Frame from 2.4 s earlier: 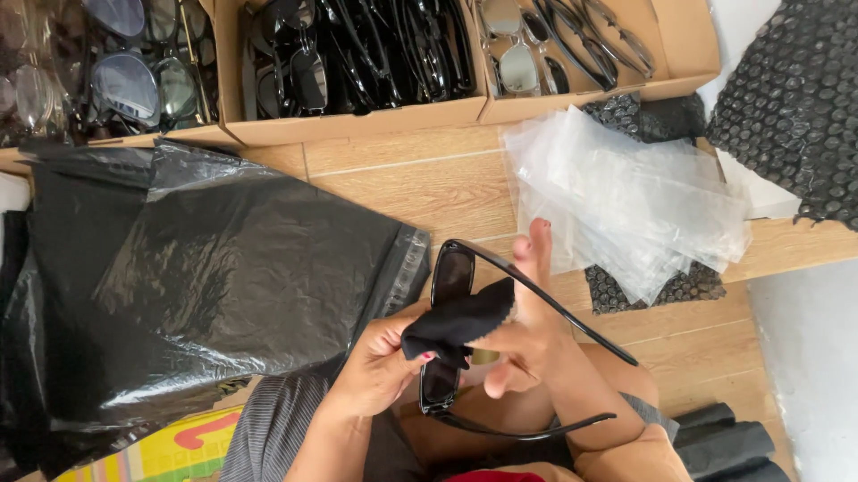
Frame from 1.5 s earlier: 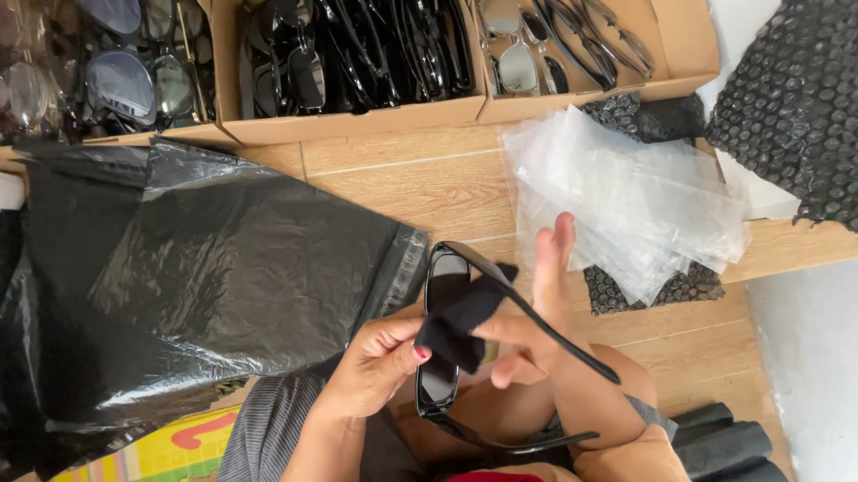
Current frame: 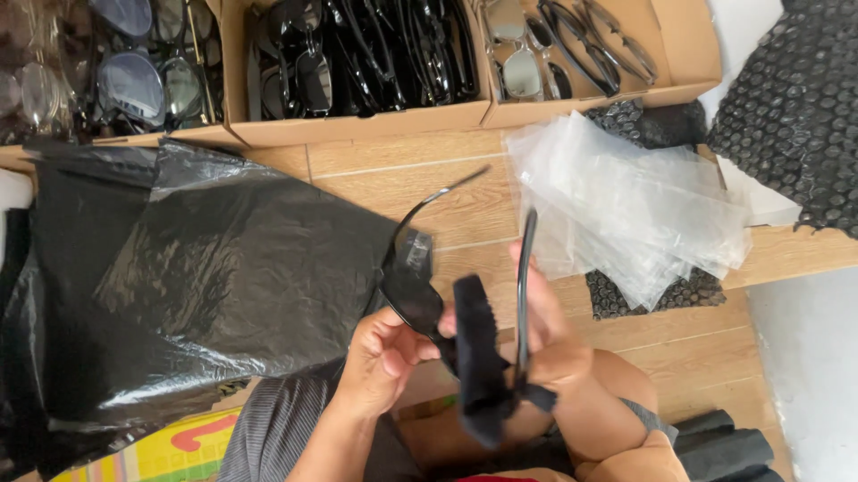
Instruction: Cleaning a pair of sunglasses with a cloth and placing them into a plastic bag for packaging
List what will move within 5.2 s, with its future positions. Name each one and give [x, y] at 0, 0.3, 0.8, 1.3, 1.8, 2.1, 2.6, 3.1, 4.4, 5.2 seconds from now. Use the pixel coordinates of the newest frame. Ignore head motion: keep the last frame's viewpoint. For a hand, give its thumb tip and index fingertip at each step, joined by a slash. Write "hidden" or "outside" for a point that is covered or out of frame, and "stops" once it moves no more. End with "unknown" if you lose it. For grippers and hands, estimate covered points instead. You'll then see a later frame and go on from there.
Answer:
black sunglasses: [442, 335] [541, 337] [519, 321] [492, 300] [505, 309] [508, 308] [517, 287] [487, 301] [554, 345] [529, 374]
black cleaning cloth: [483, 361] [599, 321] [526, 258] [569, 266] [472, 369] [494, 359] [489, 347] [474, 372] [513, 397] [456, 388]
left hand: [391, 363]/[440, 317] [446, 371]/[410, 299] [475, 398]/[467, 367] [429, 377]/[437, 355] [426, 395]/[446, 355] [427, 397]/[452, 356] [439, 361]/[461, 358] [445, 377]/[439, 382] [458, 431]/[466, 396] [418, 390]/[447, 361]
right hand: [518, 376]/[508, 248] [672, 318]/[629, 327] [572, 265]/[565, 284] [569, 313]/[558, 295] [482, 472]/[439, 395] [505, 462]/[464, 389] [495, 389]/[476, 389] [481, 396]/[486, 379] [577, 400]/[545, 404] [494, 462]/[461, 443]

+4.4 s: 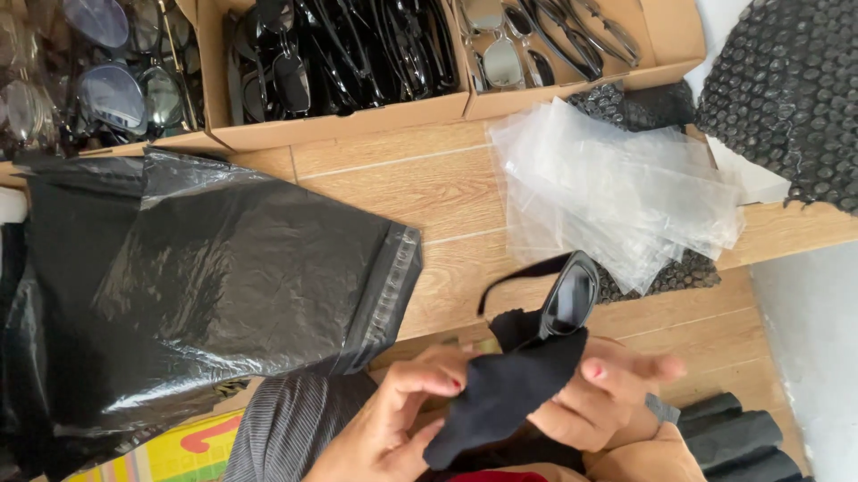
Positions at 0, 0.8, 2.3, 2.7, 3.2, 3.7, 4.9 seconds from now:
black sunglasses: [543, 335] [516, 364] outside outside outside [459, 404] [396, 304]
black cleaning cloth: [507, 388] [444, 382] outside outside outside [457, 417] [405, 327]
left hand: [447, 425]/[452, 389] [408, 385]/[436, 356] outside outside outside [466, 417]/[461, 408] [395, 309]/[386, 342]
right hand: [570, 389]/[540, 394] [481, 453]/[448, 436] outside outside outside outside/[529, 458] [469, 351]/[459, 360]

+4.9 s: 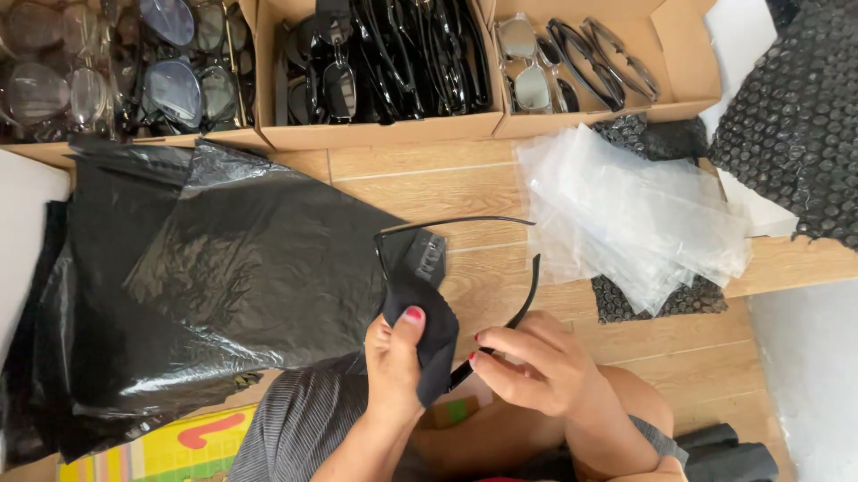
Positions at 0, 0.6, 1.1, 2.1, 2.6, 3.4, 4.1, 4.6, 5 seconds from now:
black sunglasses: [418, 305] [465, 268] [419, 297] [432, 303] [462, 293] [440, 317] [470, 295] [431, 316] [415, 321]
black cleaning cloth: [424, 328] [476, 322] [439, 327] [440, 341] [482, 385] [480, 365] [480, 381] [477, 350] [478, 335]
left hand: [415, 311]/[404, 342] [498, 358]/[475, 308] [435, 317]/[430, 305] [464, 342]/[452, 343] [508, 386]/[493, 377] [470, 386]/[468, 393] [483, 353]/[455, 386] [419, 338]/[444, 311] [418, 330]/[428, 330]
right hand: [487, 353]/[478, 361] [515, 328]/[508, 331] [495, 346]/[490, 355] [503, 351]/[499, 344] [511, 350]/[512, 357] [495, 398]/[499, 326] [505, 382]/[503, 378] [472, 352]/[491, 332] [472, 341]/[485, 335]

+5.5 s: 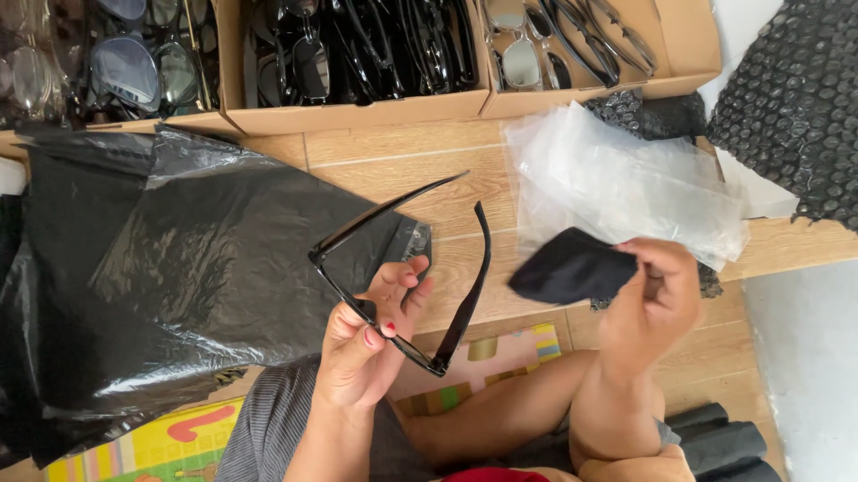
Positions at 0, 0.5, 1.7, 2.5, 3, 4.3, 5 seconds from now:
black sunglasses: [377, 323] [451, 327] [417, 321] [427, 327] [418, 322] [372, 379] [537, 442]
black cleaning cloth: [572, 268] [555, 398] [473, 344] [465, 345] [473, 308] [583, 319] [657, 364]
left hand: [378, 337]/[391, 336] [451, 340]/[464, 336] [414, 329]/[427, 329] [425, 343]/[435, 352] [419, 340]/[433, 340] [369, 388]/[374, 403] [546, 457]/[535, 450]
right hand: [636, 249]/[626, 253] [527, 409]/[548, 397] [487, 362]/[481, 376] [470, 380]/[457, 374] [473, 347]/[472, 337] [607, 300]/[583, 303] [654, 378]/[669, 375]

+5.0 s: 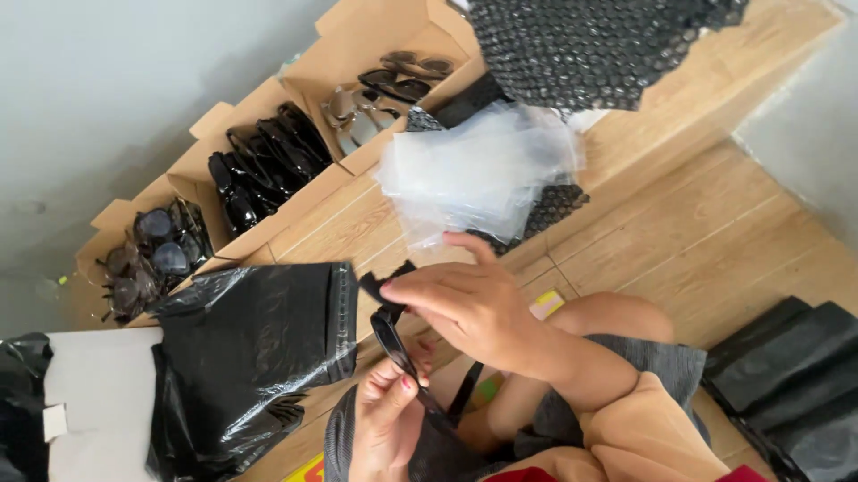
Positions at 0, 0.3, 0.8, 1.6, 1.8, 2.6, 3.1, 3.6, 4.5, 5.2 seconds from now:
black sunglasses: [410, 375] [420, 381] [407, 393] [319, 434] [312, 428] [322, 431] [279, 443] [310, 400] [347, 351] [373, 351]
black cleaning cloth: [386, 288] [399, 308] [389, 306] [450, 248] [374, 409] [399, 358] [410, 362] [399, 254] [391, 246] [391, 246]
left hand: [409, 382]/[423, 384] [410, 384]/[423, 386] [395, 393]/[407, 398] [308, 436]/[325, 434] [309, 428]/[333, 423] [318, 432]/[338, 431] [265, 441]/[291, 448] [310, 396]/[321, 400] [359, 357]/[360, 360] [382, 355]/[376, 330]
right hand: [404, 298]/[388, 291] [407, 306]/[414, 299] [406, 304]/[410, 305] [463, 271]/[464, 276] [395, 441]/[383, 430] [400, 362]/[407, 369] [416, 347]/[427, 355] [410, 252]/[396, 210] [394, 340]/[390, 354] [403, 264]/[392, 276]

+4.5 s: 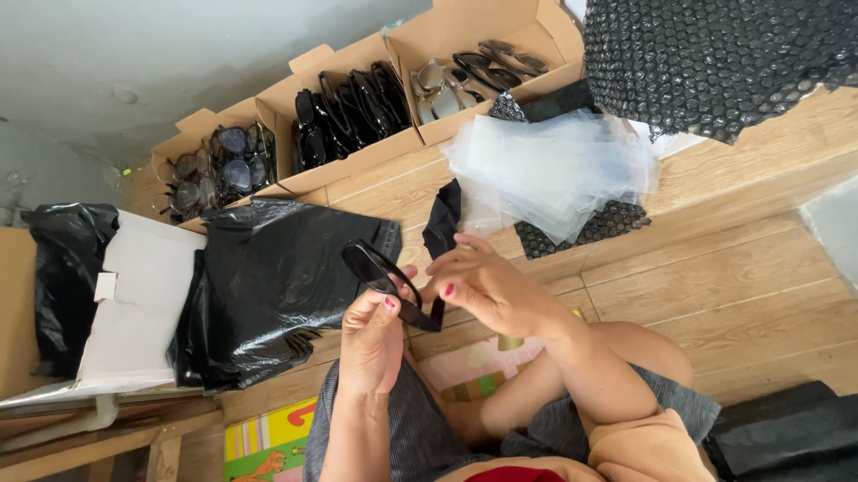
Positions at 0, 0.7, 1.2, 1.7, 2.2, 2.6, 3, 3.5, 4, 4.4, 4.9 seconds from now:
black sunglasses: [393, 288] [417, 296] [433, 283] [428, 272] [407, 206] [404, 194] [412, 179] stops
clear plastic bag: [547, 166] [547, 166] [547, 166] [547, 166] [547, 166] [547, 166] [549, 173] [557, 134] [502, 168] [475, 158] [481, 157]
clear plastic bag: hidden hidden hidden hidden hidden hidden hidden hidden [566, 156] [552, 152] [550, 124]
left hand: [395, 302]/[395, 305] [417, 307]/[415, 284] [435, 305]/[433, 291] [431, 294]/[419, 275] [414, 222]/[394, 206] [408, 211]/[389, 200] [533, 141]/[519, 139] [533, 159]/[528, 136] [470, 144]/[477, 128] [462, 136]/[449, 111] [462, 134]/[441, 106]
right hand: [444, 287]/[425, 307] [464, 226]/[440, 241] [474, 272]/[428, 236] [454, 266]/[436, 285] [535, 182]/[542, 152] [563, 182]/[568, 144] [575, 151]/[573, 147] [579, 133]/[560, 120] [573, 170]/[583, 133] [588, 160]/[594, 126] [608, 152]/[614, 124]

